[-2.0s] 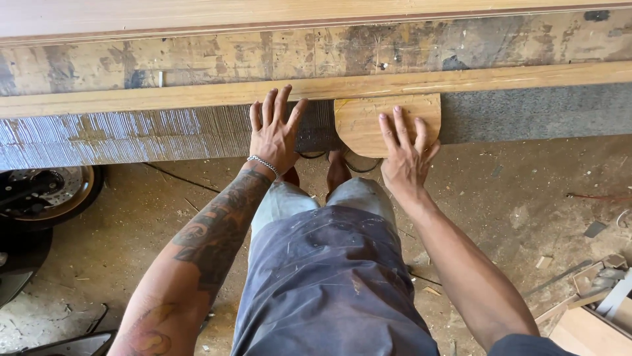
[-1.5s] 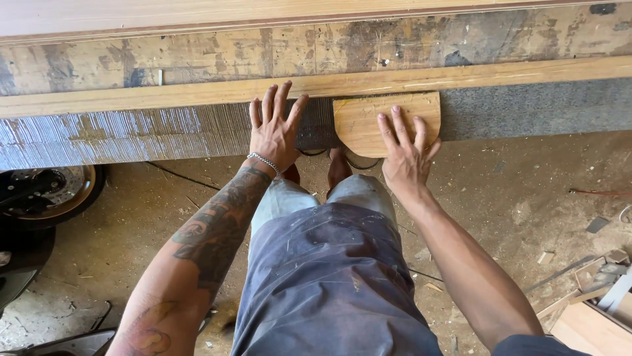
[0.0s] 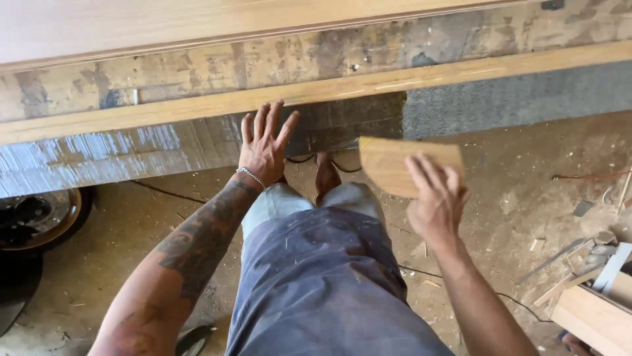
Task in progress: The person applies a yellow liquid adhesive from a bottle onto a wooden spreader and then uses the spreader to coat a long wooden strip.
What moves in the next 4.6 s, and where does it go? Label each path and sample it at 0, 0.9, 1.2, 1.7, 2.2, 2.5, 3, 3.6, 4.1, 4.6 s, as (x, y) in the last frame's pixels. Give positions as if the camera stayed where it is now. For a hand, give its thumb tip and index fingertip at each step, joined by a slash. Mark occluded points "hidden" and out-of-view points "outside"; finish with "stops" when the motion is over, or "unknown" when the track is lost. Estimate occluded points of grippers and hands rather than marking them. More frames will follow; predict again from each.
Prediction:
rounded wooden glue spreader: (410, 167) (433, 115) (432, 113) (435, 127) (432, 116) (430, 123) (436, 173) (508, 136) (497, 109) (494, 105)
left hand: (278, 154)/(296, 110) (353, 150)/(371, 94) (352, 149)/(373, 96) (349, 146)/(373, 93) (349, 145)/(374, 92) (352, 146)/(372, 93) (356, 149)/(371, 97) (400, 152)/(420, 107) (422, 143)/(443, 86) (421, 143)/(439, 89)
right hand: (426, 196)/(411, 159) (447, 142)/(431, 107) (446, 141)/(428, 106) (452, 153)/(433, 120) (450, 144)/(429, 112) (448, 153)/(426, 122) (453, 194)/(429, 171) (522, 164)/(512, 128) (511, 135)/(497, 102) (503, 131)/(492, 99)

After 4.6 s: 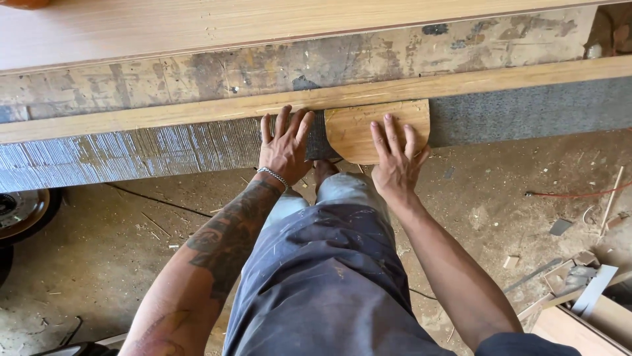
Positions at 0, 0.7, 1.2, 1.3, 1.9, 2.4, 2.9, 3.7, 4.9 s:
rounded wooden glue spreader: (377, 131) (376, 130) (382, 174) (390, 186) (450, 132) (444, 130) (442, 123) (444, 122) (539, 256)
left hand: (305, 166)/(311, 114) (308, 165)/(310, 114) (308, 165)/(312, 114) (307, 165)/(314, 115) (358, 160)/(375, 107) (361, 156)/(380, 109) (362, 157)/(378, 111) (364, 158)/(379, 111) (366, 143)/(390, 119)
right hand: (392, 156)/(371, 124) (394, 159)/(373, 126) (400, 200)/(379, 174) (407, 209)/(388, 182) (467, 161)/(450, 128) (461, 156)/(442, 125) (458, 152)/(439, 118) (467, 155)/(443, 120) (531, 287)/(522, 249)

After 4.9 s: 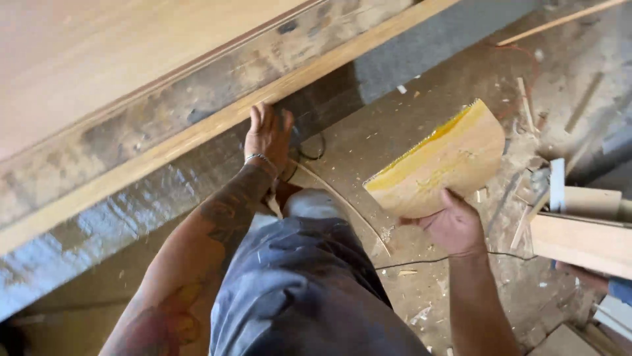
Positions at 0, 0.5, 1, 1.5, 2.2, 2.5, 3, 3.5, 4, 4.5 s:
rounded wooden glue spreader: (439, 162) (480, 173) (441, 76) (406, 69) (391, 69) (400, 73) (393, 75) (410, 115) (443, 50) (430, 45)
left hand: (280, 141)/(288, 112) (300, 160)/(290, 105) (337, 138)/(319, 83) (338, 129)/(322, 79) (339, 127)/(322, 80) (340, 126)/(324, 78) (341, 126)/(325, 79) (340, 126)/(326, 83) (354, 120)/(347, 70) (365, 108)/(370, 55)
right hand: (445, 190)/(427, 163) (475, 199)/(466, 162) (459, 92)/(441, 61) (422, 86)/(398, 64) (407, 88)/(382, 64) (420, 92)/(390, 69) (414, 93)/(386, 74) (432, 131)/(404, 112) (462, 64)/(439, 46) (445, 63)/(424, 41)

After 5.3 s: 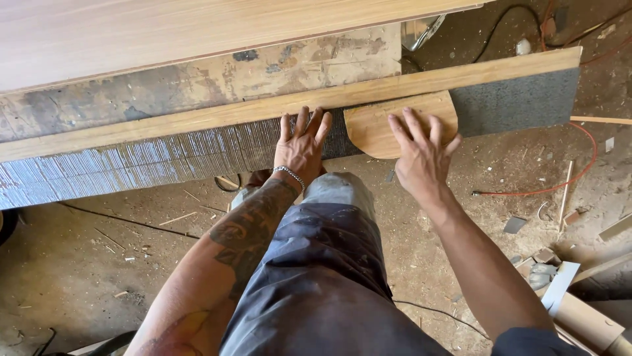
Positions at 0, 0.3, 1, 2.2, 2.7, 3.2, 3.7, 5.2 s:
rounded wooden glue spreader: (401, 125) (404, 160) (430, 186) (437, 258) (426, 178) (586, 197) (604, 214) (537, 308)
plastic bottle of yellow adhesive: hidden hidden outside hidden (126, 276) outside outside hidden
left hand: (314, 162)/(326, 116) (312, 162)/(328, 116) (300, 169)/(280, 121) unknown
right hand: (416, 155)/(392, 122) (418, 188)/(396, 158) (423, 207)/(425, 197) (439, 275)/(445, 265) (434, 205)/(427, 177) (585, 247)/(588, 181) (602, 269)/(616, 188) (579, 353)/(554, 268)

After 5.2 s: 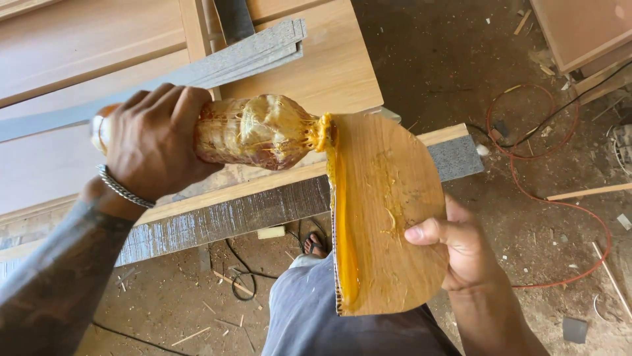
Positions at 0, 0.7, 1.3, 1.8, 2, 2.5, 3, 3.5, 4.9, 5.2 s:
rounded wooden glue spreader: (385, 216) (385, 202) (542, 145) (511, 139) (442, 171) (403, 179) (396, 175) (396, 175) (410, 217) (454, 188)
plastic bottle of yellow adhesive: (209, 131) (329, 134) (267, 71) (267, 82) (290, 106) stops
left hand: (234, 147)/(204, 106) (331, 161)/(307, 138) (298, 81)/(254, 63) (307, 103)/(259, 90) (319, 158)/(302, 142) (340, 213)/(330, 170) (336, 212)/(331, 168) (336, 212)/(333, 169) (336, 213)/(334, 176) (337, 212)/(341, 173)
right hand: (412, 234)/(392, 192) (424, 211)/(389, 180) (556, 173)/(555, 134) (513, 166)/(508, 143) (466, 185)/(446, 168) (420, 191)/(396, 172) (416, 189)/(390, 168) (416, 192)/(389, 170) (433, 230)/(408, 216) (478, 208)/(452, 182)

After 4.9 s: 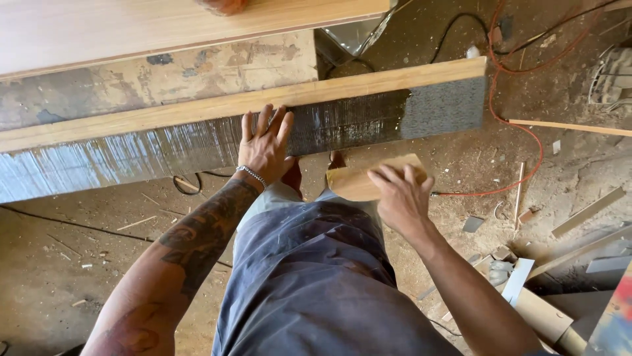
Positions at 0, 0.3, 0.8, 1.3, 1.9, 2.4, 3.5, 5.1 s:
rounded wooden glue spreader: (375, 178) (435, 158) (427, 117) (423, 114) (423, 113) (423, 154) (442, 117) (487, 122)
left hand: (288, 163)/(290, 116) (290, 162)/(300, 113) (354, 157)/(365, 101) (351, 152)/(362, 99) (352, 153)/(362, 102) (355, 153)/(360, 107) (351, 154)/(356, 109) (349, 155)/(356, 110)
right hand: (396, 200)/(373, 175) (452, 187)/(435, 151) (444, 141)/(427, 113) (439, 138)/(422, 106) (441, 137)/(419, 109) (443, 177)/(419, 150) (461, 139)/(444, 113) (515, 123)/(481, 132)

